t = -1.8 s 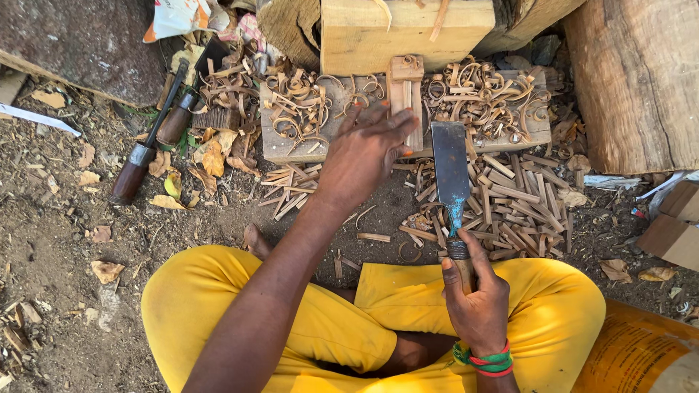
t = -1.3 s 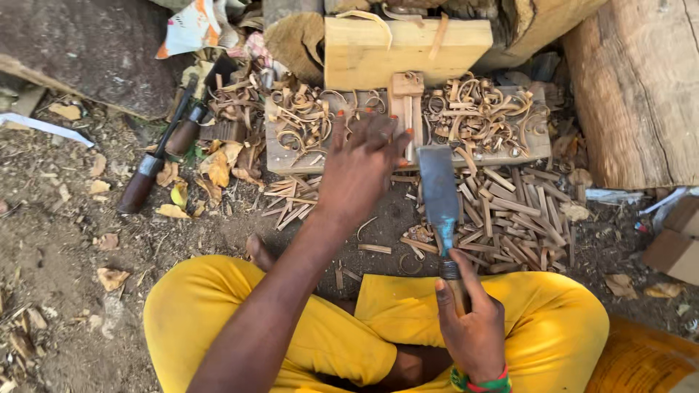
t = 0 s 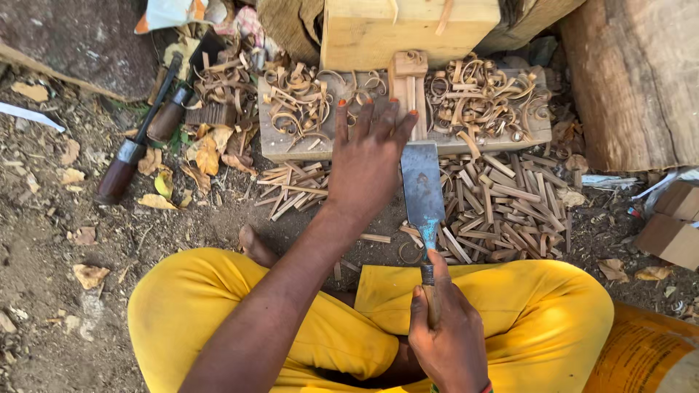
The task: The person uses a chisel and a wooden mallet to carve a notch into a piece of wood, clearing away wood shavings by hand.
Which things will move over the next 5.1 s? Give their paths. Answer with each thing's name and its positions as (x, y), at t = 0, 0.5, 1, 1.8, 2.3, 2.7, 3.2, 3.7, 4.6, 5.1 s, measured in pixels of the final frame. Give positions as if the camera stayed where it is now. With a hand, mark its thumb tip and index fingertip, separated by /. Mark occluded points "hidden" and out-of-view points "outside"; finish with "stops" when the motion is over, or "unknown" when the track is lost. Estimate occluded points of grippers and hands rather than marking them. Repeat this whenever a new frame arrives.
wide flat chisel with wooden handle: (427, 225) (425, 228) (426, 235) (423, 239) (426, 235) (425, 235) (417, 219) (412, 192) (420, 156) (466, 207)
left hand: (383, 154)/(408, 114) (383, 157)/(410, 119) (389, 158)/(412, 116) (387, 156)/(410, 119) (387, 155)/(408, 120) (403, 172)/(420, 132) (421, 187)/(429, 157) (411, 166)/(416, 147) (393, 155)/(416, 119) (392, 155)/(418, 131)
right hand: (418, 293)/(434, 249) (416, 295)/(432, 254) (419, 304)/(434, 264) (414, 306)/(431, 267) (415, 300)/(434, 264) (415, 301)/(430, 259) (406, 272)/(423, 235) (405, 232)/(420, 196) (409, 209)/(427, 172) (452, 260)/(467, 232)

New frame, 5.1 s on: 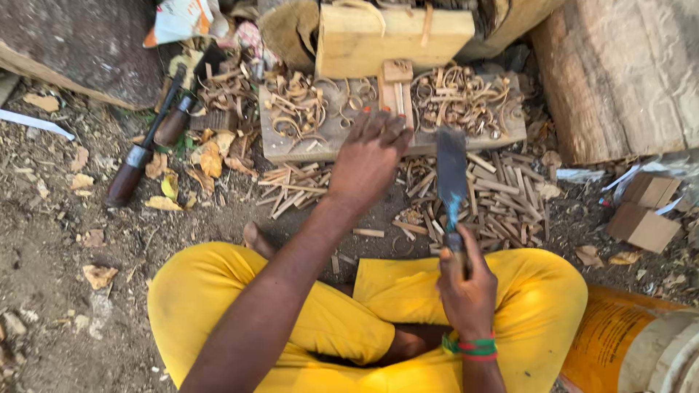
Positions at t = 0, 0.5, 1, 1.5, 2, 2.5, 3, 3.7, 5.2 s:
wide flat chisel with wooden handle: (452, 203) (434, 205) (429, 210) (428, 224) (414, 228) (413, 226) (412, 227) (411, 230) (403, 167)
left hand: (382, 157)/(406, 135) (391, 156)/(406, 134) (370, 146)/(401, 122) (362, 150)/(396, 127) (366, 149)/(394, 127) (368, 152)/(393, 127) (371, 151)/(394, 126) (381, 170)/(402, 138) (402, 155)/(401, 130)
right hand: (441, 253)/(454, 227) (427, 252)/(439, 226) (424, 259)/(437, 233) (422, 275)/(437, 243) (412, 284)/(426, 249) (411, 284)/(425, 249) (409, 284)/(423, 249) (407, 284)/(418, 246) (396, 213)/(408, 172)

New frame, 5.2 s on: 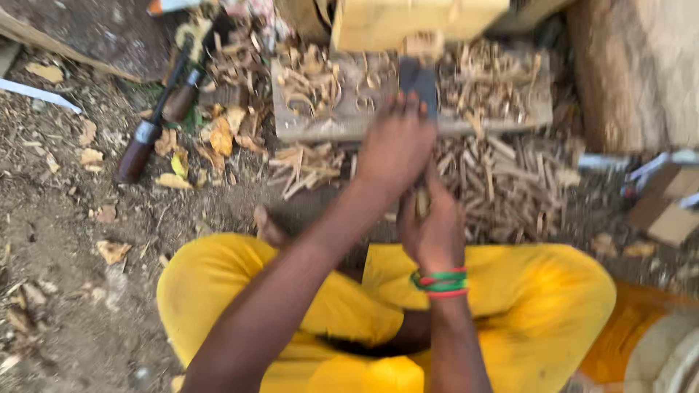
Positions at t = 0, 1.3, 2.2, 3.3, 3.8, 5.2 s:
wide flat chisel with wooden handle: (421, 147) (450, 199) (429, 193) (456, 155) (454, 180) (450, 184)
left hand: (419, 134)/(419, 107) (412, 129)/(415, 100) (380, 122)/(413, 91) (387, 119)/(409, 88) (387, 127)/(417, 110) (401, 132)/(402, 105)
right hand: (411, 196)/(425, 153) (443, 248)/(458, 221) (422, 245)/(436, 211) (440, 199)/(452, 169) (442, 230)/(456, 201) (436, 235)/(452, 207)

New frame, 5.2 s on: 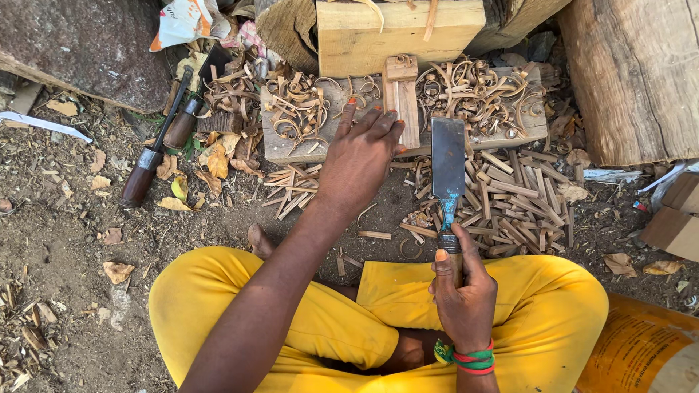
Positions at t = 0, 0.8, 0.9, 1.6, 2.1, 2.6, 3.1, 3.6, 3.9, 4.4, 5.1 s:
wide flat chisel with wooden handle: (449, 202) (433, 227) (428, 227) (419, 194) (432, 168) (451, 216) (439, 223) (433, 226) (430, 227) (426, 209) (494, 200)
thin wooden strip: (396, 99) (400, 97) (401, 97) (406, 99) (406, 99) (403, 99) (403, 99) (405, 99) (406, 100) (407, 104) (411, 93)
left hand: (397, 150)/(397, 124) (364, 148)/(404, 121) (366, 146)/(404, 122) (404, 166)/(408, 147) (384, 138)/(403, 113) (382, 153)/(406, 133) (397, 147)/(405, 128) (372, 144)/(406, 122) (374, 149)/(406, 123) (413, 180)/(415, 149) (419, 131)/(411, 113)
right hand: (435, 254)/(452, 225) (431, 280)/(445, 251) (427, 281)/(442, 250) (407, 251)/(423, 209) (423, 220)/(438, 186) (439, 273)/(455, 239) (431, 275)/(449, 243) (427, 282)/(444, 251) (423, 282)/(438, 244) (414, 266)/(426, 226) (474, 255)/(484, 227)

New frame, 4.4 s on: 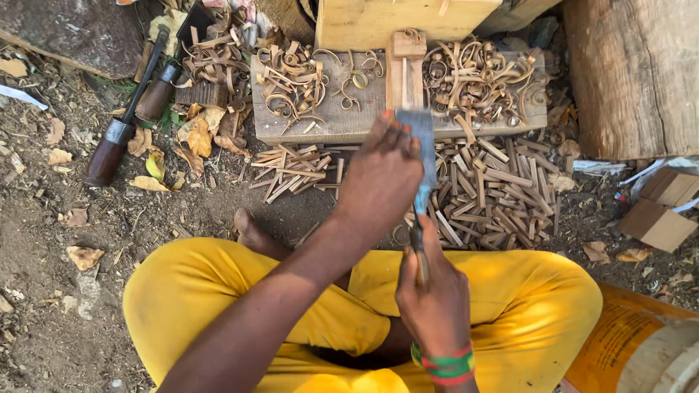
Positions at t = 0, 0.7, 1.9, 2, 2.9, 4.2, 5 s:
wide flat chisel with wooden handle: (421, 194) (486, 187) (617, 240) (640, 247) (586, 220) (582, 212) (581, 213)
thin wooden strip: (405, 83) (410, 71) (319, 146) (312, 152) stops
thin wooden strip: hidden hidden hidden hidden hidden (406, 129) (378, 110)
left hand: (407, 164)/(410, 132) (415, 113)/(408, 93) (357, 183)/(388, 174) (390, 185)/(413, 188) (401, 223)/(412, 220) (434, 136)/(441, 111) (392, 103)/(392, 96)
right hand: (406, 252)/(420, 212) (465, 241)/(475, 214) (573, 287)/(605, 260) (588, 284)/(618, 260) (547, 265)/(574, 242) stops

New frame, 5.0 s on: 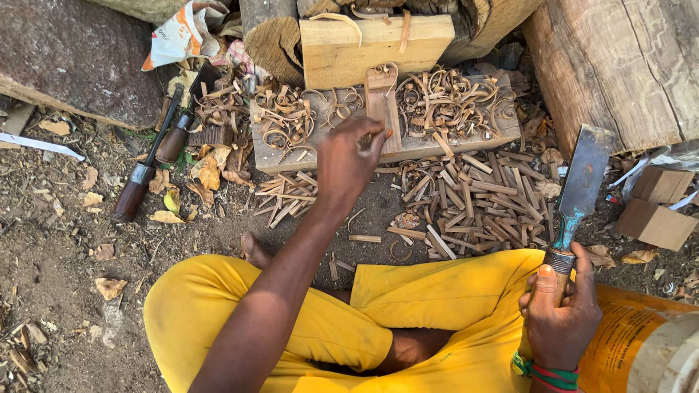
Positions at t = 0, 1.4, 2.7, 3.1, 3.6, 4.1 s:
thin wooden strip: (368, 140) (368, 134) (374, 135) (378, 113) (372, 121) (375, 114)
left hand: (380, 133)/(379, 127) (372, 125)/(374, 128) (385, 131)/(385, 117) (381, 125)/(375, 101) (389, 144)/(378, 102) (384, 175)/(372, 100)

